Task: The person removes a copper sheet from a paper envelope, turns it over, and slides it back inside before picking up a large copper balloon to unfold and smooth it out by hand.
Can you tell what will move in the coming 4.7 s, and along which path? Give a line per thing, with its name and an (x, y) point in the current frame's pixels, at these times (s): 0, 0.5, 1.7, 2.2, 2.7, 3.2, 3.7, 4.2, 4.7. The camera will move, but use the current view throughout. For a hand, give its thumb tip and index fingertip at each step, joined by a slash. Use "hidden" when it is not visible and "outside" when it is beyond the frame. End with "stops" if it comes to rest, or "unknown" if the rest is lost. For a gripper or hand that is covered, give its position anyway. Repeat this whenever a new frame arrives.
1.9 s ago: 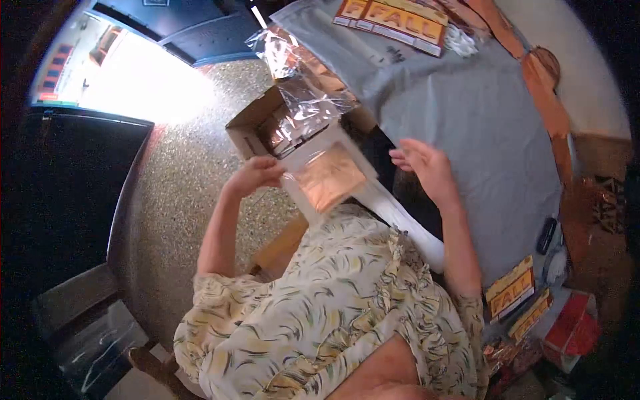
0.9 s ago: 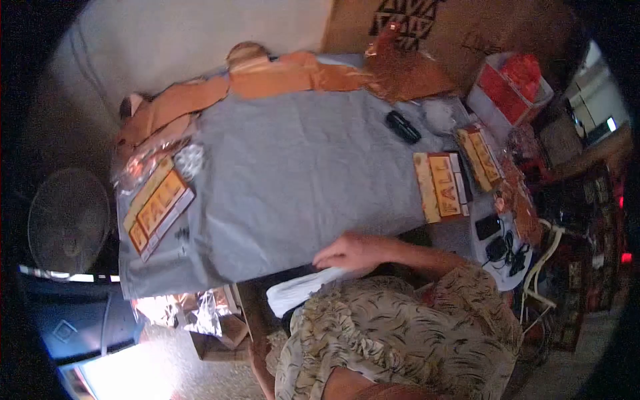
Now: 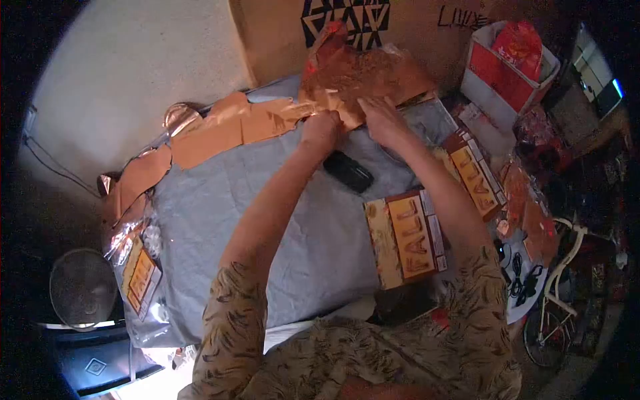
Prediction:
copper foil letter A balloon: (360, 80) (357, 78) (251, 206) (240, 241) (232, 245) (215, 242) (199, 237) stops
left hand: (343, 126)/(334, 125) (336, 118)/(331, 112) (238, 282)/(235, 273) (219, 251)/(202, 232) (168, 227)/(167, 218) (150, 189)/(151, 189) (147, 185)/(147, 181) (142, 174)/(142, 175) (150, 188)/(153, 178)
right hand: (373, 117)/(362, 97) (349, 127)/(344, 111) (277, 251)/(261, 247) (281, 285)/(266, 286) (244, 281)/(220, 259) (184, 227)/(173, 203) (151, 166)/(141, 156) (151, 168)/(145, 156) (151, 162)/(156, 161)

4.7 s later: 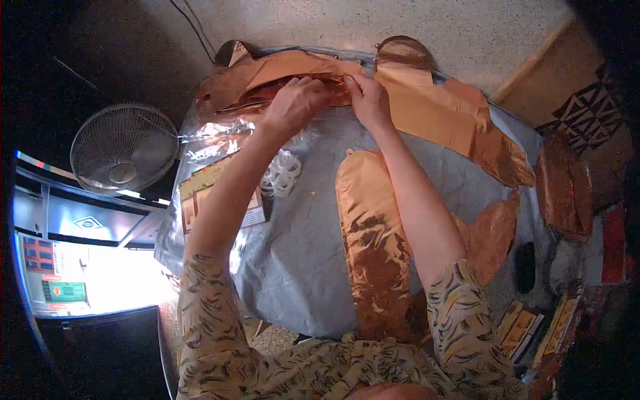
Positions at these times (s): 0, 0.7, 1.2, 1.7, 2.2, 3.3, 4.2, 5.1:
copper foil letter L balloon: (283, 76) (283, 65) (276, 68) (292, 61) (438, 108) (429, 241) (439, 246) (431, 263)
left hand: (321, 106)/(334, 97) (325, 79)/(319, 75) (332, 91)/(332, 79) (292, 95)/(283, 78) (311, 68)/(303, 47) (416, 171)/(403, 151) (444, 188)/(439, 156) (371, 256)/(365, 223)
right hand: (347, 77)/(350, 80) (337, 80)/(342, 71) (345, 80)/(346, 73) (344, 47)/(342, 40) (572, 165)/(575, 142) (419, 366)/(422, 356) (389, 352)/(393, 345) (395, 345)/(396, 336)

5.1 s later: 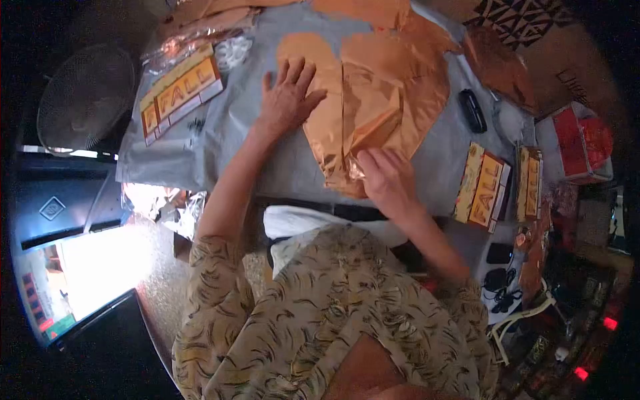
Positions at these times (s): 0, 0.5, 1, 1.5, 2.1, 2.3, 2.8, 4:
copper foil letter L balloon: (378, 100) (367, 102) (368, 103) (371, 104) (363, 106) (362, 104) (359, 105) (367, 103)
left hand: (321, 96)/(310, 68) (317, 91)/(307, 65) (346, 141)/(327, 125) (344, 139)/(337, 138) (335, 142)/(328, 141) (330, 145)/(323, 141) (326, 146)/(321, 137) (356, 46)/(349, 46)
right hand: (366, 171)/(362, 153) (378, 128)/(388, 102) (388, 127)/(393, 106) (390, 127)/(395, 107) (377, 132)/(379, 109) (376, 132)/(378, 109) stops

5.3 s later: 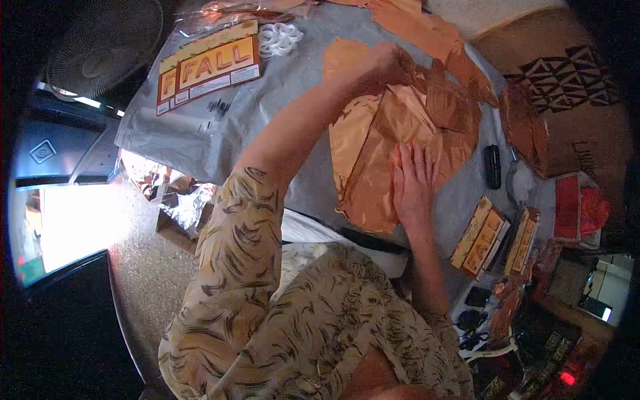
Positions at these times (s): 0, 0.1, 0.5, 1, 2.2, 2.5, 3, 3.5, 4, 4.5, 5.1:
copper foil letter L balloon: (402, 132) (401, 133) (405, 128) (413, 124) (391, 142) (374, 150) stops
copper foil letter F balloon: (430, 35) (430, 35) (430, 35) (430, 35) (430, 35) (430, 35) (448, 40) (447, 33) (471, 27) (524, 101) (517, 157)
left hand: (408, 85)/(407, 75) (407, 84)/(408, 73) (398, 88)/(409, 68) (369, 190)/(390, 143) (455, 80)/(460, 77) (446, 81)/(448, 76) (460, 69)/(456, 67) (472, 75)/(483, 64) (455, 61)/(455, 37) outside (440, 115)/(425, 153)
right hand: (399, 167)/(404, 145) (399, 167)/(404, 144) (399, 168)/(404, 144) (399, 169)/(407, 145) (409, 185)/(418, 152) (470, 142)/(474, 127) (500, 88)/(505, 78) (490, 69)/(490, 70) (541, 72)/(540, 67) (590, 196)/(591, 188) (532, 230)/(539, 223)

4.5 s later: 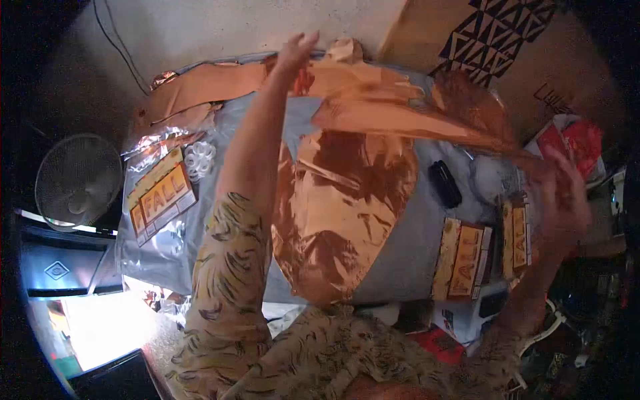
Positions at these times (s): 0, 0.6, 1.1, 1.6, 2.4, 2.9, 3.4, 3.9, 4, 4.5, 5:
copper foil letter F balloon: (410, 118) (385, 217) (356, 236) (338, 236) (326, 227) (316, 233) (314, 227) (318, 227) (320, 229) (320, 229) (328, 223)
left hand: (314, 38)/(302, 33) (334, 183)/(345, 220) (323, 170)/(314, 157) (279, 229)/(280, 223) (294, 254)/(293, 239) (288, 247)/(287, 234) (288, 249)/(286, 229) (293, 256)/(291, 237) (293, 255)/(290, 237) (294, 255)/(289, 234) (273, 221)/(250, 217)
right hand: (555, 169)/(553, 156) (468, 267)/(472, 259) (334, 318)/(332, 317) (341, 265)/(339, 235) (331, 221)/(331, 197) (322, 222)/(324, 198) (317, 221)/(322, 196) (315, 224)/(322, 200) (313, 224)/(322, 201) stops

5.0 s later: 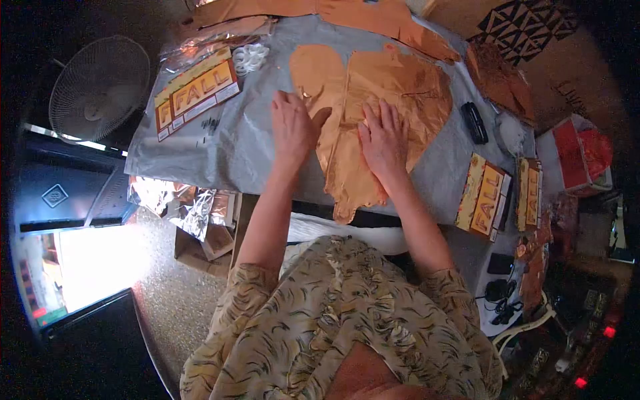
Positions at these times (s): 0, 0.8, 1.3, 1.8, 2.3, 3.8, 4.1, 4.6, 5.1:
copper foil letter A balloon: (326, 95) (347, 130) (354, 117) (354, 124) (355, 129) (357, 145) (357, 142) (364, 122) (369, 131)
copper foil letter F balloon: (378, 120) (398, 114) (395, 106) (394, 106) (390, 116) (375, 114) (378, 111) (384, 113) (392, 117)
left hand: (323, 111)/(300, 104) (352, 90)/(344, 82) (349, 103)/(357, 83) (357, 111)/(367, 87) (357, 113)/(369, 93) unknown
right hand: (363, 126)/(369, 105) (362, 125)/(371, 106) (367, 126)/(373, 118) (367, 127)/(375, 119) (350, 161)/(352, 144) (366, 166)/(362, 145) (364, 163)/(360, 142) (346, 174)/(334, 150) (340, 206)/(328, 179)

